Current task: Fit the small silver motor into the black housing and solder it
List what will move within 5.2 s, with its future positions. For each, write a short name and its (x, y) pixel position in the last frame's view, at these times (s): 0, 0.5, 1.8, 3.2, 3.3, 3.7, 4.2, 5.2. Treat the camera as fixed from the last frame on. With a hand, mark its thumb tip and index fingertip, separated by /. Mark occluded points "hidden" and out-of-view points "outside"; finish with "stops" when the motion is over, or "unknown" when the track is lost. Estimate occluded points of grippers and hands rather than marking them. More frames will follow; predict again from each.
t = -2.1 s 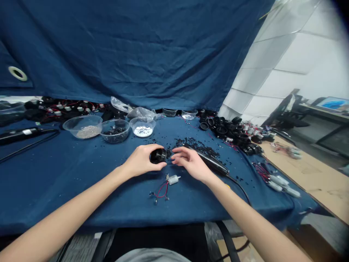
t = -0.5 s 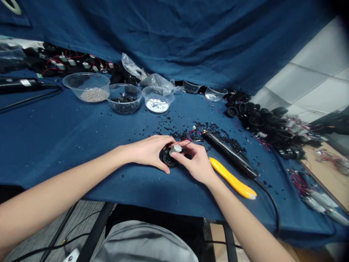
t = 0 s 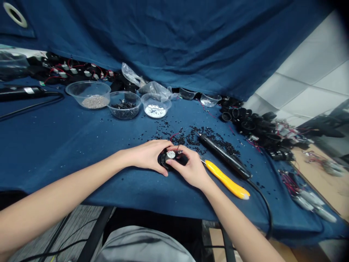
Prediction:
black round housing: (166, 159) (165, 158) (166, 158) (178, 155) (179, 159) (175, 162) (172, 157) (175, 158)
left hand: (168, 177)/(172, 156) (169, 177)/(171, 156) (170, 176)/(171, 156) (184, 169)/(189, 138) (186, 176)/(191, 143) (188, 175)/(190, 150) (186, 175)/(182, 150) (190, 179)/(189, 149)

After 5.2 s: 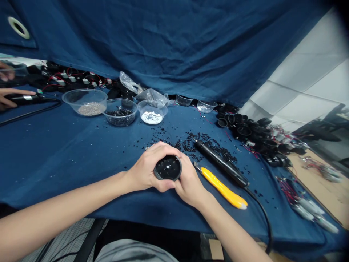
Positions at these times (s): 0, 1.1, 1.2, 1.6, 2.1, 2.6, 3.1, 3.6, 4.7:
black round housing: (168, 168) (159, 133) (159, 137) (159, 151) (166, 167) (165, 163) stops
left hand: (181, 192)/(182, 159) (162, 140)/(163, 135) unknown
right hand: (169, 172)/(164, 159) (193, 137)/(186, 140) (194, 132)/(188, 136) (183, 151)/(178, 148) (182, 153)/(179, 154) (178, 153)/(177, 154) (181, 147)/(178, 148) (193, 129)/(193, 130) (186, 135)/(186, 137)

